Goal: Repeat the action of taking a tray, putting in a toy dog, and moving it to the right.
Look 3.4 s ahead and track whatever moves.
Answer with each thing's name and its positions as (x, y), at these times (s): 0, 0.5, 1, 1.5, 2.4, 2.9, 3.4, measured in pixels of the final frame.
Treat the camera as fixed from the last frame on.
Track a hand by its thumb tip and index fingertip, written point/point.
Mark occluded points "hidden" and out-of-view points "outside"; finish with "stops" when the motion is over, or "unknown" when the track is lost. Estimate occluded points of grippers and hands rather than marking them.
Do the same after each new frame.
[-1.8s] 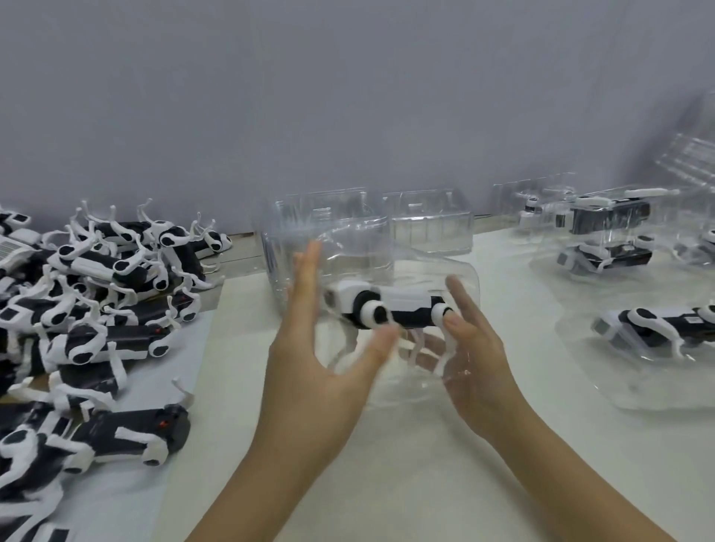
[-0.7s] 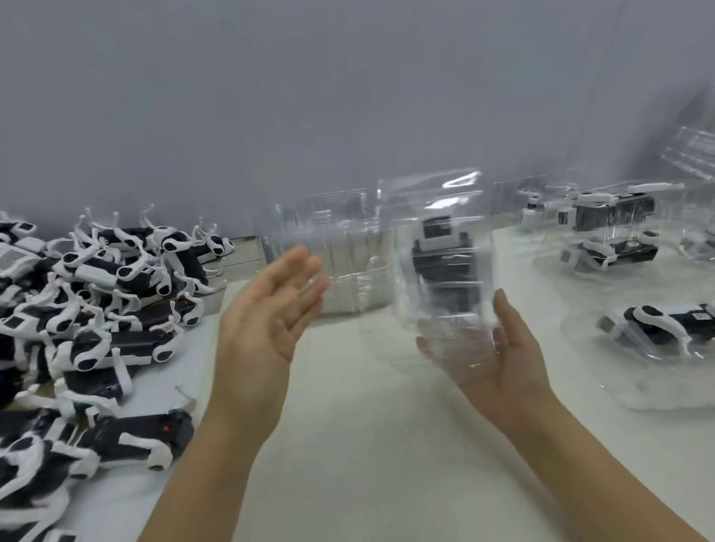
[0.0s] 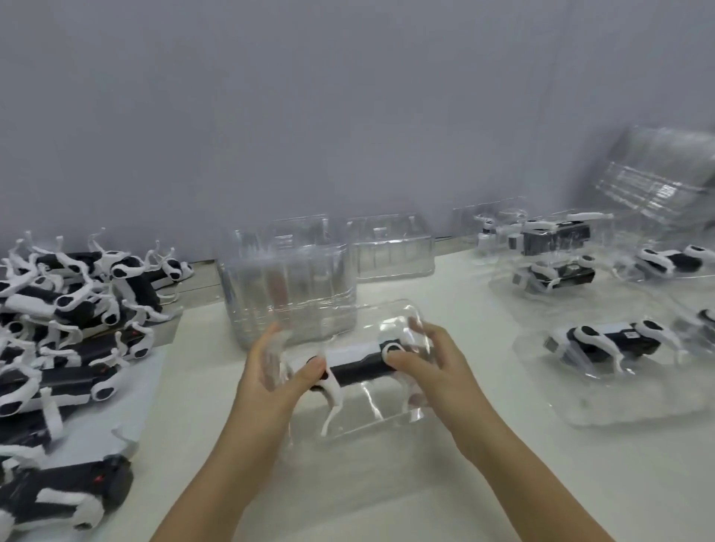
toy dog in clear tray: (355, 369) (440, 345) (609, 313) (618, 303) (706, 283) (710, 292) (710, 292)
left hand: (327, 361)/(293, 312) (374, 301)/(433, 333) (637, 398)/(531, 269) (623, 302)/(533, 270) (690, 268)/(599, 280) (614, 290)/(565, 288) (359, 335)/(358, 301)
right hand: (388, 357)/(399, 315) (537, 300)/(509, 278) (712, 277)/(707, 268) outside outside outside (612, 251)/(634, 236)

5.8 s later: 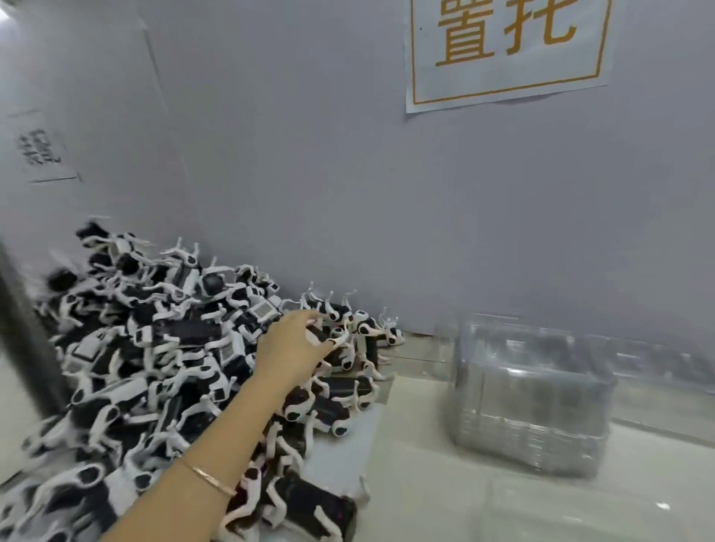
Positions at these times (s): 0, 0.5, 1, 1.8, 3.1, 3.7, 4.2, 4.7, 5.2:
black and white toy dog: hidden hidden hidden (681, 419) (710, 517) outside outside outside outside
clear plastic tray: (581, 516) (581, 516) (581, 516) (581, 516) (581, 516) outside outside outside outside

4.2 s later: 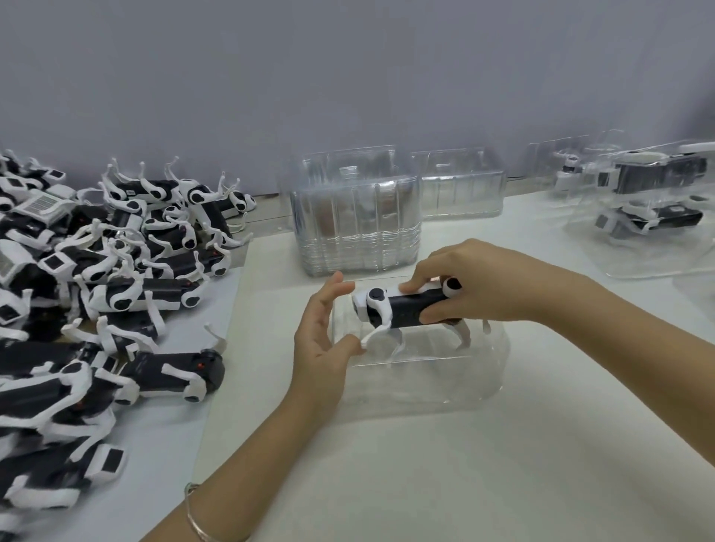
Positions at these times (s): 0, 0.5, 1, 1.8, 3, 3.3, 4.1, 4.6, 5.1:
black and white toy dog: (409, 307) (406, 320) (414, 315) (415, 285) (463, 241) (447, 256) (532, 291) outside outside
clear plastic tray: (420, 355) (420, 348) (419, 335) (423, 292) (449, 239) (446, 260) (523, 300) outside outside
left hand: (359, 348)/(358, 292) (361, 340)/(366, 286) (395, 314)/(375, 294) (412, 285)/(339, 225) (375, 245)/(381, 215) (448, 256)/(382, 187) (532, 173)/(552, 206) outside outside
right hand: (416, 313)/(397, 290) (413, 330)/(402, 301) (476, 268)/(489, 242) (466, 282)/(490, 242) (526, 243)/(512, 219) (513, 248)/(560, 201) outside outside outside

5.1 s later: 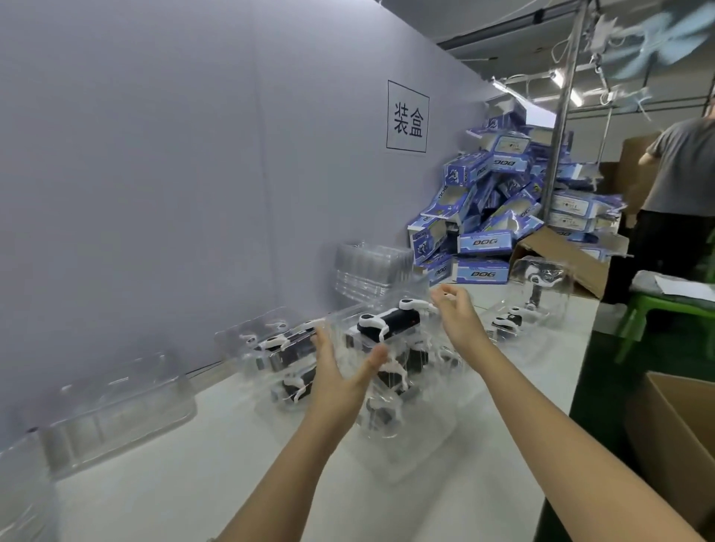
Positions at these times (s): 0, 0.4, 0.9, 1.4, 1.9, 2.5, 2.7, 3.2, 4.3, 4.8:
black and white toy dog: (390, 323) (361, 330) (361, 330) hidden hidden hidden hidden hidden hidden hidden
clear plastic tray: (390, 338) (369, 338) (369, 338) hidden hidden hidden hidden hidden hidden hidden
stack of clear plastic trays: (22, 492) (22, 492) (22, 492) outside outside outside outside outside outside outside
left hand: (388, 346)/(318, 314) (282, 405)/(250, 364) outside outside outside outside outside outside outside outside
right hand: (431, 287)/(438, 284) (436, 340)/(455, 304) (80, 493)/(98, 432) outside/(15, 436) outside outside outside outside outside unknown

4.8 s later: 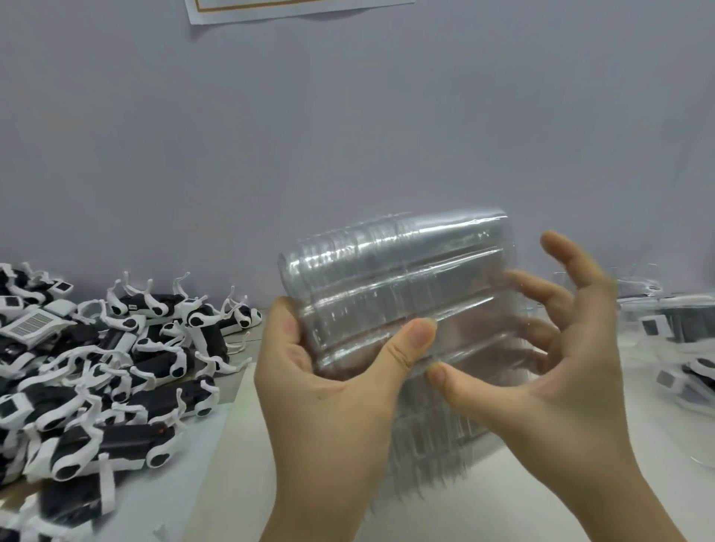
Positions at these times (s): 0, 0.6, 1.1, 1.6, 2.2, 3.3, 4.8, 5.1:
stack of clear plastic trays: (404, 341) (399, 331) (414, 354) (368, 352) (366, 378) stops
small stack of clear trays: hidden hidden hidden (582, 317) (569, 301) (454, 307) (418, 358) (363, 316)
left hand: (445, 338)/(377, 287) (487, 355)/(416, 292) (479, 357)/(421, 296) (318, 331)/(305, 320) (305, 398)/(233, 360) (454, 370)/(422, 348) (397, 332)/(388, 310) (300, 284)/(303, 270)

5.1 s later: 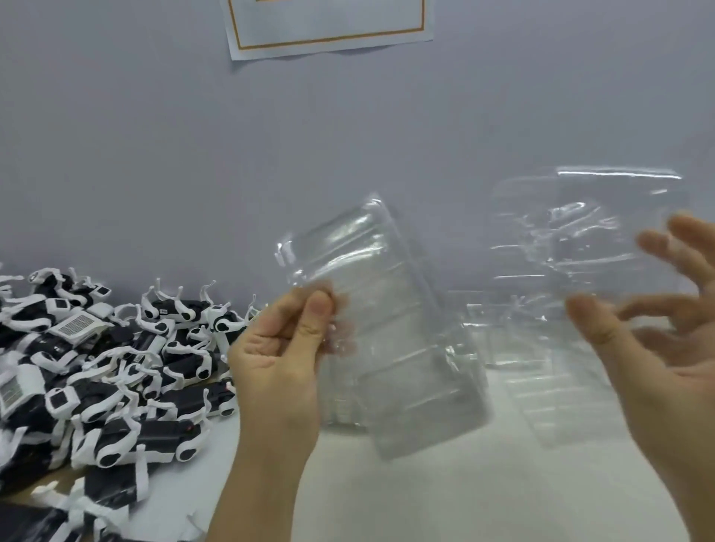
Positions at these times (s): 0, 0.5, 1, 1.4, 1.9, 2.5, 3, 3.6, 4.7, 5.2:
small stack of clear trays: (382, 330) (363, 287) (368, 299) (367, 319) (364, 315) (367, 318) (372, 323) stops
clear plastic tray: (587, 296) (608, 423) (608, 423) (608, 423) (608, 423) (608, 423) (549, 459) (395, 497) (426, 468) (426, 468)
left hand: (330, 301)/(333, 289) (343, 311)/(344, 306) (326, 321)/(300, 342) (347, 311)/(304, 283) (336, 319)/(294, 302) (351, 342)/(308, 307) (293, 397)/(244, 354) (307, 480)/(313, 431) unknown
right hand: (587, 296)/(674, 202) (500, 407)/(500, 352) (405, 313)/(407, 261) (407, 330)/(409, 280) (400, 327)/(405, 276) (408, 340)/(416, 282) (583, 541)/(543, 468) outside/(521, 455) unknown

